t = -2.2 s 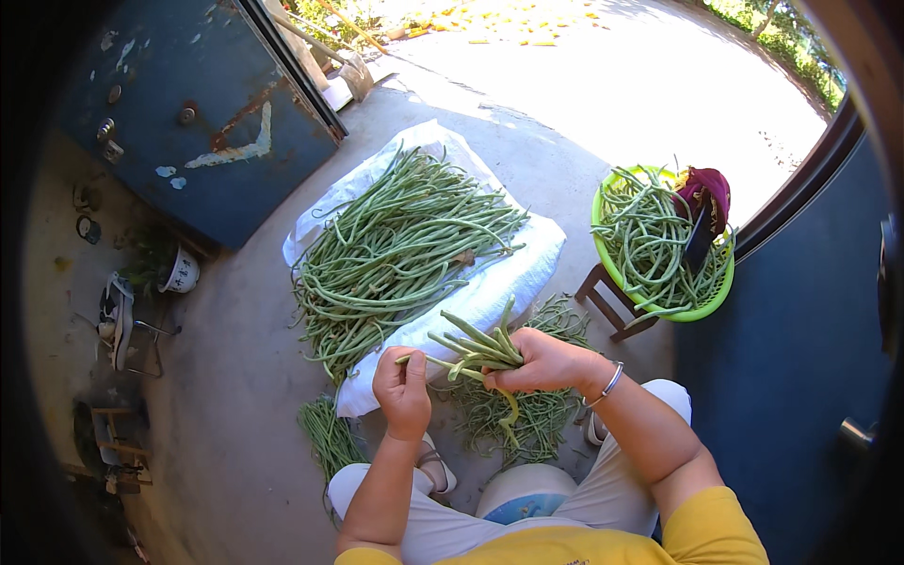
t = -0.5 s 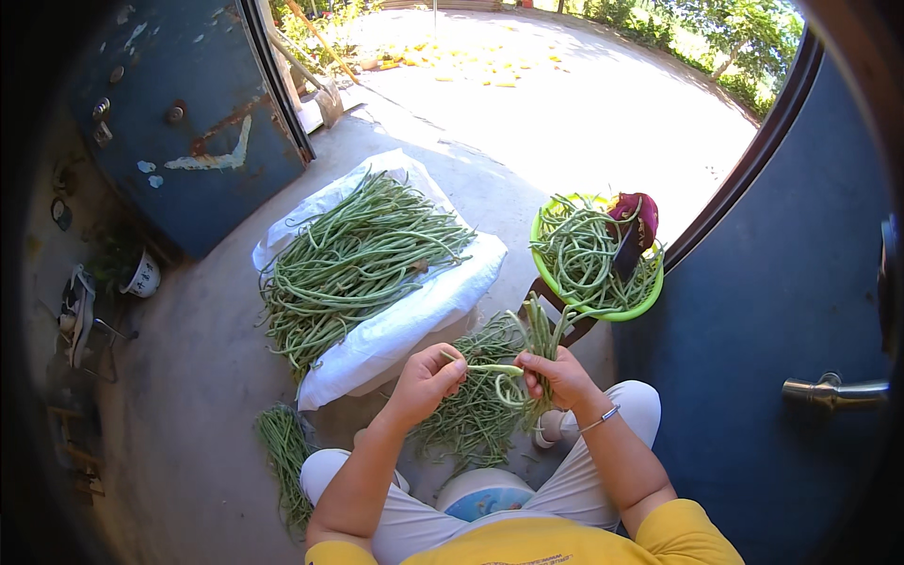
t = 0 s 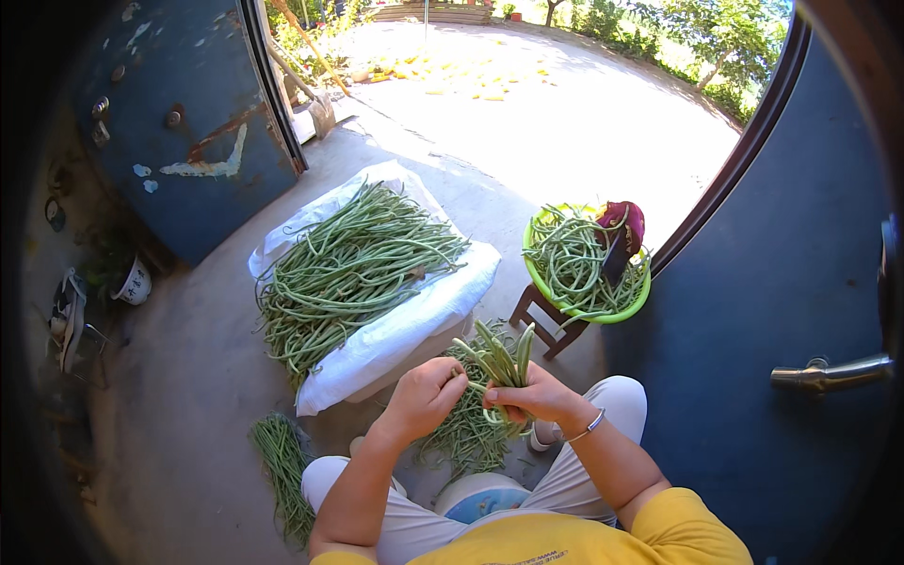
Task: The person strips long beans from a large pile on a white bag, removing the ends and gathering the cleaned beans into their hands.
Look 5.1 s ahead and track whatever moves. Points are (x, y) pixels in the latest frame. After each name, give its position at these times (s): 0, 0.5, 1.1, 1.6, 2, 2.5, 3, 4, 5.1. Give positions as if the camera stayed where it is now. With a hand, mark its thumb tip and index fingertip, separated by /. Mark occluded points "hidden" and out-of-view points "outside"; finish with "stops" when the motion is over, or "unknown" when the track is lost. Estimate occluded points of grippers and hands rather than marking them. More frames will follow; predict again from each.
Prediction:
bunch of long green beans: (508, 379) (577, 326) (508, 355) (471, 341) (487, 330) (495, 337) (491, 359) (499, 388) (515, 380)
long green bean: hidden hidden hidden hidden (400, 289) (409, 312) (465, 372) (454, 399) (489, 400)
left hand: (463, 377)/(458, 380) (439, 409)/(421, 410) (445, 375)/(435, 379) (386, 301)/(384, 291) (390, 290)/(387, 287) (404, 331)/(405, 322) (468, 419)/(469, 411) (409, 401)/(409, 415) (448, 398)/(457, 409)
right hand: (489, 395)/(490, 403) (576, 293)/(568, 303) (499, 330)/(496, 349) (455, 327)/(458, 350) (475, 308)/(474, 331) (485, 306)/(478, 319) (477, 336)/(461, 344) (485, 401)/(482, 400) (507, 403)/(501, 405)

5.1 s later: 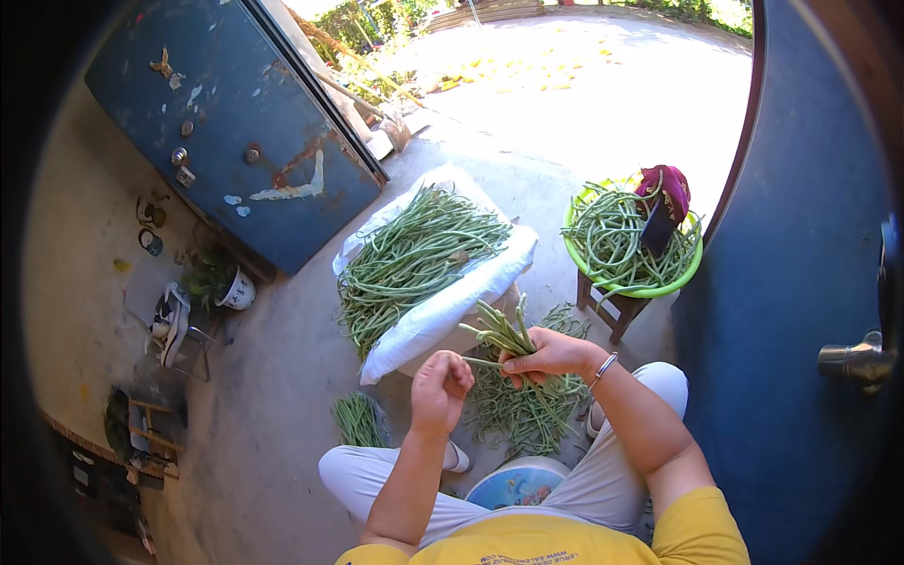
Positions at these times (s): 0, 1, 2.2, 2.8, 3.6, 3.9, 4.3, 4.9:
bunch of long green beans: (520, 347) (554, 302) (565, 300) (621, 276) (545, 303) (538, 293) (528, 293) (528, 308)
long green bean: (489, 363) (516, 333) (512, 332) (591, 233) hidden hidden hidden hidden
long green bean: hidden hidden hidden hidden hidden hidden (322, 223) (421, 340)
left hand: (446, 356)/(453, 366) (490, 395)/(500, 397) (462, 392)/(469, 408) (413, 390)/(419, 394) (407, 341)/(404, 335) (396, 270)/(389, 259) (327, 228)/(325, 225) (414, 324)/(419, 319)
right hand: (510, 368)/(507, 371) (538, 286)/(531, 287) (550, 276)/(548, 287) (626, 244)/(620, 246) (541, 279)/(536, 301) (528, 275)/(527, 297) (518, 265)/(518, 287) (507, 292)/(512, 299)

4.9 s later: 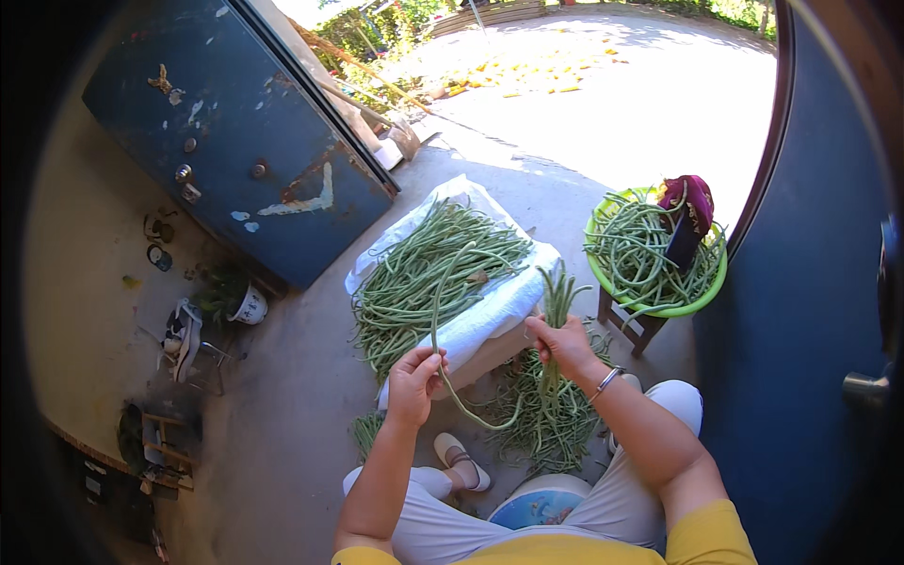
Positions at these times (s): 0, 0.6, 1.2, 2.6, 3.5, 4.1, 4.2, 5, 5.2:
bunch of long green beans: (554, 336) (527, 354) (516, 337) (507, 341) (597, 284) (604, 283) (610, 283) (590, 280) (590, 276)
long green bean: (442, 373) (496, 369) (491, 368) (494, 376) (524, 319) (533, 338) (535, 340) (499, 318) (528, 319)
left hand: (434, 357)/(440, 351) (505, 393)/(497, 392) (488, 398)/(496, 392) (475, 361)/(488, 363) (454, 398)/(461, 396) (470, 405)/(474, 409) (468, 407)/(471, 413) (405, 371)/(415, 373) (381, 396)/(386, 395)
right hand: (531, 320)/(536, 327) (507, 340)/(505, 346) (496, 326)/(497, 331) (491, 351)/(486, 354) (598, 245)/(589, 245) (610, 240)/(604, 245) (615, 241)/(609, 244) (606, 239)/(599, 247) (607, 234)/(600, 240)

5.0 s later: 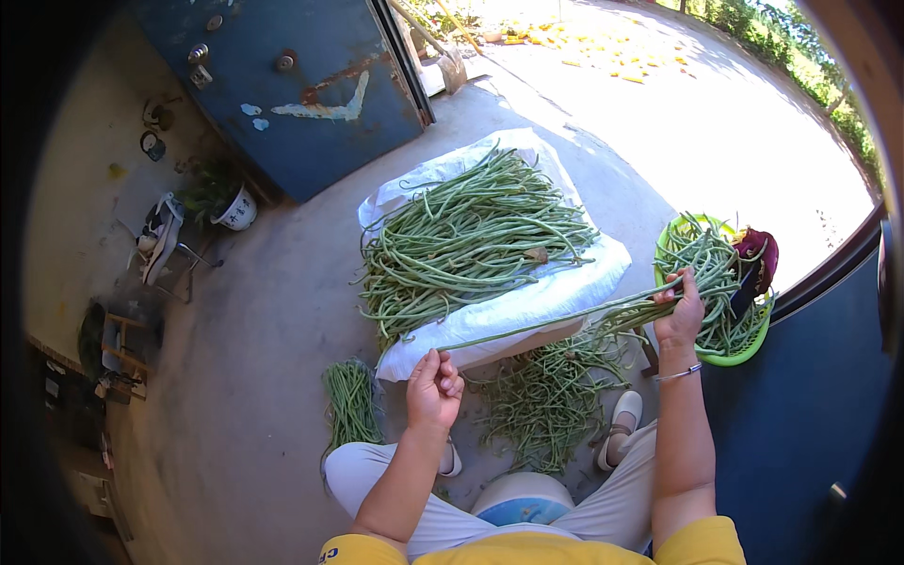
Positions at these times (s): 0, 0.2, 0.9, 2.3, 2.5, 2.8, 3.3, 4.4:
bunch of long green beans: (661, 304) (661, 298) (637, 317) (545, 338) (532, 344) (506, 331) (343, 329) (352, 424)
long green bean: (562, 319) (581, 322) hidden hidden hidden hidden hidden hidden
long green bean: hidden hidden hidden (495, 382) (481, 386) (419, 365) (277, 394) (319, 461)
left hand: (429, 351)/(442, 356) (387, 371)/(395, 372) (414, 284)/(418, 289) (481, 389)/(484, 385) (470, 390)/(474, 386) (383, 380)/(390, 375) (245, 427)/(248, 422) (278, 506)/(284, 509)
right hand: (692, 268)/(682, 273) (692, 262)/(683, 265) (647, 275)/(640, 279) (531, 306)/(531, 315) (521, 305)/(520, 310) (490, 302)/(488, 299) (324, 312)/(323, 303) (337, 400)/(335, 401)

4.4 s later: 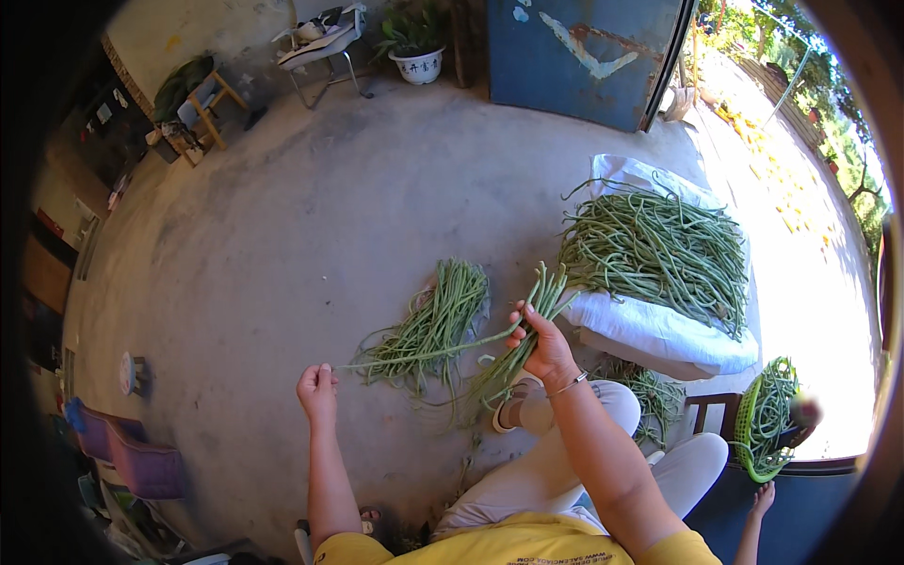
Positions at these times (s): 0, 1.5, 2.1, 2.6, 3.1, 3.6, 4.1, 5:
bunch of long green beans: (525, 339) (444, 369) (339, 349) (340, 345) (374, 342) (448, 297) (454, 304) hidden
left hand: (325, 365)/(329, 372) (445, 399)/(458, 370) (291, 323)/(303, 327) (292, 313)/(304, 316) (386, 340)/(382, 340) (450, 290)/(438, 287) (462, 305)/(440, 287) (458, 365)/(452, 351)
right hand: (530, 307)/(522, 306) (423, 368)/(434, 345) (462, 371)/(436, 401) (468, 372)/(469, 362) (562, 281)/(553, 279) (484, 285)/(479, 282) (497, 323)/(493, 325) (532, 341)/(523, 341)

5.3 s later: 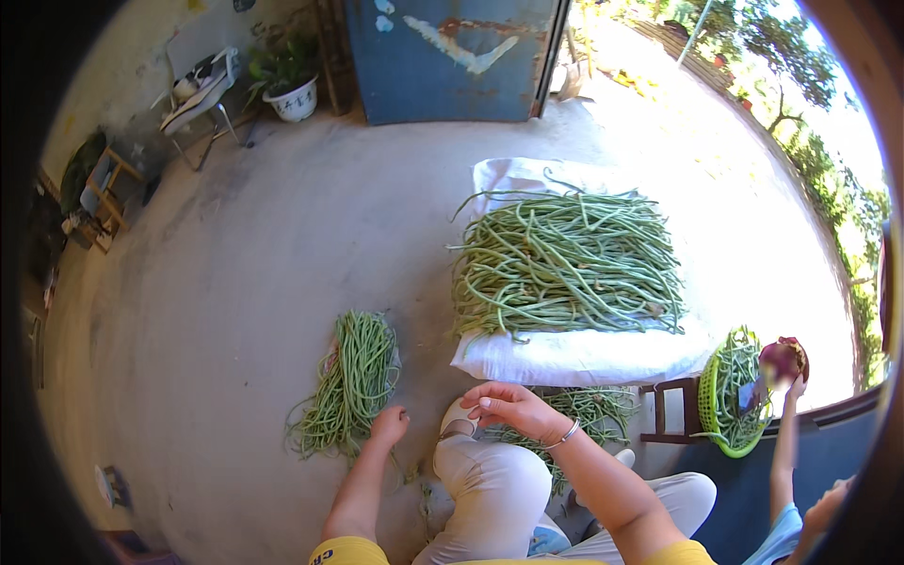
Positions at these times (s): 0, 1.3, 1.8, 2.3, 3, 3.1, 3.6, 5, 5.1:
long green bean: hidden (573, 300) (592, 340) (634, 413) (611, 431) (613, 436) (638, 382) (614, 420) (618, 421)
left hand: (405, 412)/(401, 408) (547, 281)/(552, 272) (554, 341)/(544, 331) (569, 299)/(572, 301) (576, 364)/(577, 351) (569, 349)/(573, 341) (549, 326)/(560, 322) (610, 408)/(607, 411) (612, 413)/(610, 415)
right hand: (483, 401)/(469, 397) (603, 324)/(588, 328) (629, 346)/(608, 345) (682, 435)/(667, 438) (678, 397)/(668, 393) (685, 392)/(675, 390) (719, 370)/(714, 366) (621, 432)/(620, 431) (622, 433)/(620, 434)

